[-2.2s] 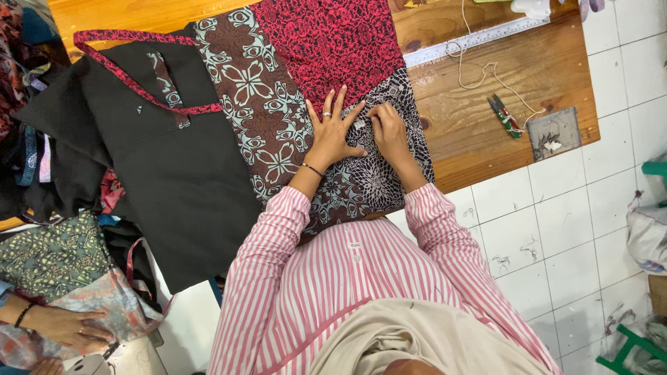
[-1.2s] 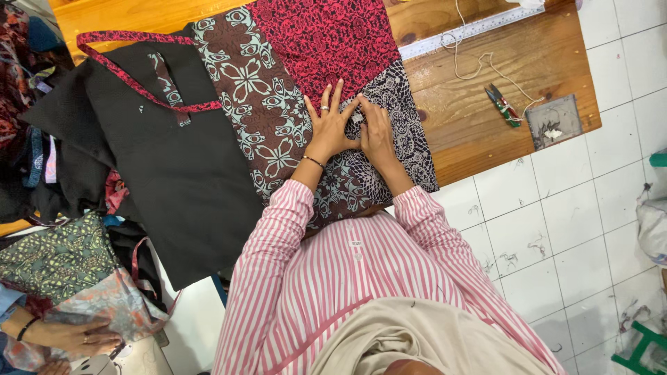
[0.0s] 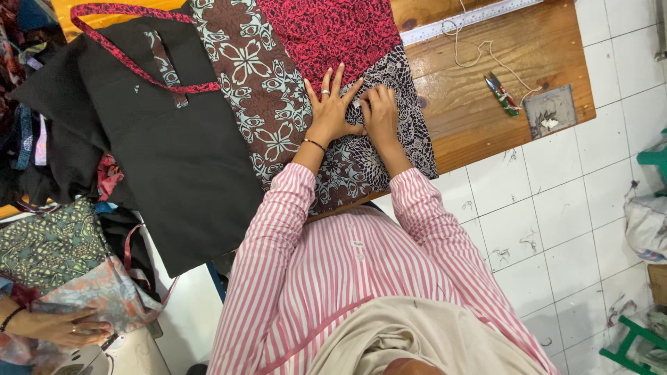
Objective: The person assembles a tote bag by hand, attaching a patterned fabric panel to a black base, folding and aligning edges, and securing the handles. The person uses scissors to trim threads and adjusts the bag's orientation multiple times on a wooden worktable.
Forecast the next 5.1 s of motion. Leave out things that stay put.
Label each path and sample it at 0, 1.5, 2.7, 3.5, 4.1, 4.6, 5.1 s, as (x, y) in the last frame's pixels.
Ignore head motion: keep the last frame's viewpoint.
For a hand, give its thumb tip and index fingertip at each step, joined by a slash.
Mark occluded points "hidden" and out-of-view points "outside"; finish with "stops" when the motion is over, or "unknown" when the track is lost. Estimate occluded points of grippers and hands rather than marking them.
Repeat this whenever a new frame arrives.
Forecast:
patchwork batik tote bag with red handles: (265, 108) (265, 108) (216, 155) (269, 116) (241, 56) (177, 57) outside
left hand: (362, 137)/(364, 76) (369, 142)/(365, 75) (244, 94)/(247, 94) (247, 159)/(258, 156) (158, 192)/(185, 166) (170, 94)/(176, 60) (286, 217)/(285, 196)
right hand: (361, 98)/(363, 91) (548, 115)/(549, 119) (234, 69)/(229, 64) outside outside (236, 155)/(222, 149) (222, 20)/(203, 1)

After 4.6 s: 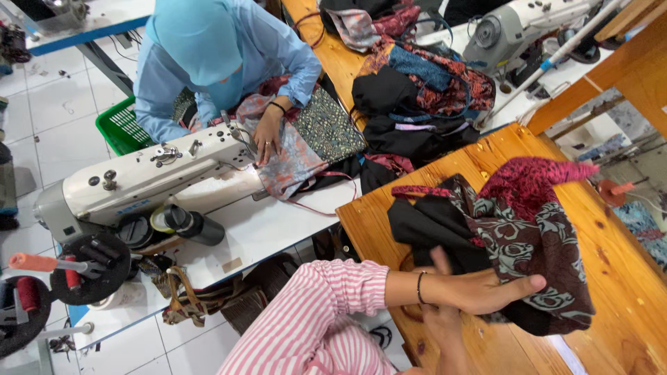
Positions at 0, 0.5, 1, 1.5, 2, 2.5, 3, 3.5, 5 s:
patchwork batik tote bag with red handles: (505, 245) (601, 320) (465, 273) (452, 280) (481, 308) outside outside outside outside
left hand: (526, 273)/(540, 268) (400, 355)/(414, 347) (462, 207)/(459, 201) (432, 231)/(422, 237) (452, 263)/(468, 254) (416, 275)/(422, 259) outside outside (396, 352)/(417, 337)
right hand: (427, 287)/(427, 273) (567, 289)/(572, 273) (477, 335)/(472, 326) (519, 313)/(526, 321) outside outside outside outside outside

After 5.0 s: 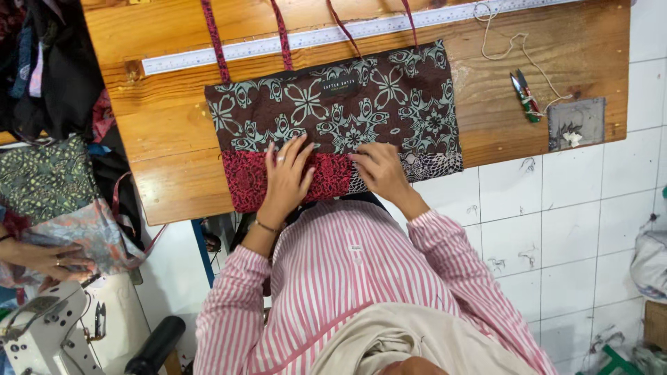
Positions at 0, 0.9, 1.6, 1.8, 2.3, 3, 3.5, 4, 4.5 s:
patchwork batik tote bag with red handles: (336, 123) (341, 130) (334, 133) (338, 129) (343, 136) (342, 140) (344, 140) (348, 124) (344, 106)
red and green thread snips: (525, 97) (525, 97) (525, 97) (525, 97) (502, 84) (394, 54) (393, 48) (519, 35) (519, 35)
left hand: (302, 163)/(294, 137) (218, 94)/(208, 109) (274, 141)/(251, 110) (294, 115)/(278, 90) (364, 69)/(359, 74) (366, 73)/(362, 78) (368, 71)/(364, 77) (302, 170)/(288, 143) (228, 131)/(215, 125)
right hand: (365, 163)/(362, 150) (454, 44)/(455, 54) (409, 97)/(422, 64) (485, 90)/(492, 64) (499, 91)/(493, 95) (386, 80)/(402, 85) (387, 79)/(404, 83) (465, 103)/(491, 77) (406, 89)/(408, 64)

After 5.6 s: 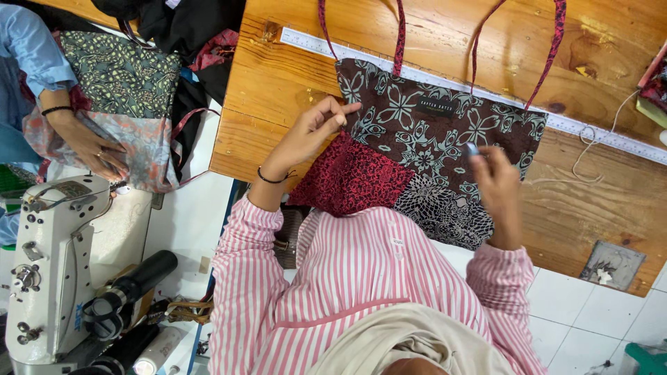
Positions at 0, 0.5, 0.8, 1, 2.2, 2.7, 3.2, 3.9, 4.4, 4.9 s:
patchwork batik tote bag with red handles: (422, 151) (440, 142) (442, 146) (441, 148) (406, 163) (390, 168) (411, 111) (523, 151) (478, 150) (519, 18)
red and green thread snips: (474, 154) (385, 145) (388, 150) (388, 152) (654, 240) (623, 232) stops
left hand: (341, 118)/(336, 124) (376, 127)/(368, 132) (380, 129)/(373, 133) (377, 120)/(369, 125) (223, 69)/(209, 51) (318, 82)/(298, 84) (405, 114)/(408, 71) unknown
right hand: (476, 159)/(476, 154) (378, 155)/(395, 151) (378, 156)/(396, 154) (379, 157)/(396, 155) (642, 233)/(654, 237) (538, 117)/(539, 139) (433, 123)/(454, 93) (512, 185)/(532, 186) outside outside

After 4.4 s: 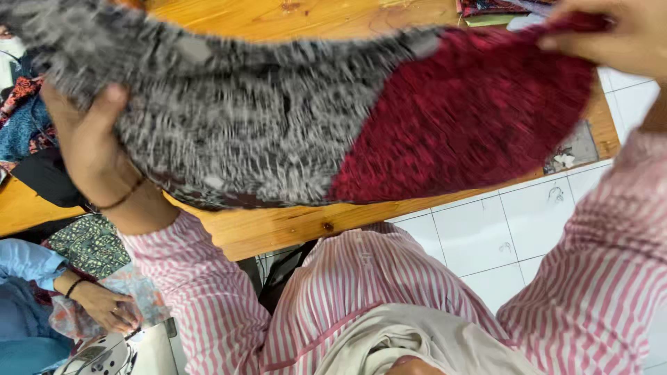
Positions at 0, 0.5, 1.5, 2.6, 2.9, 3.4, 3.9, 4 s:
patchwork batik tote bag with red handles: (328, 115) (295, 20) (343, 171) (340, 170) (334, 166) (321, 148) (330, 165) (333, 162)
left hand: (134, 81)/(92, 36) (102, 101)/(99, 100) (273, 198)/(259, 183) (240, 154)/(235, 163) (234, 89)/(215, 76) (237, 37)/(252, 39) (233, 62)/(214, 50) (228, 77)/(207, 59)
right hand: (540, 65)/(542, 53) outside (461, 114)/(467, 99) (391, 105)/(397, 105) (304, 51)/(305, 49) (272, 10)/(267, 26) (260, 40)/(271, 35) (282, 37)/(284, 29)

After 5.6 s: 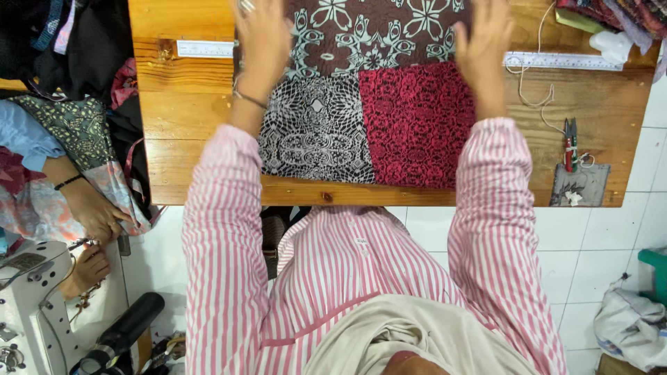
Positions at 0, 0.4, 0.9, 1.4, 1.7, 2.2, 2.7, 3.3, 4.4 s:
patchwork batik tote bag with red handles: (363, 83) (323, 82) (311, 82) (333, 133) (338, 135) (319, 132) (307, 57) (334, 60) (321, 102)
right hand: (460, 19)/outside (384, 124)/(394, 105) (402, 173)/(400, 145) (464, 123)/(460, 118) (416, 65)/(416, 56) (418, 66)/(412, 56) outside (341, 68)/(343, 30) outside

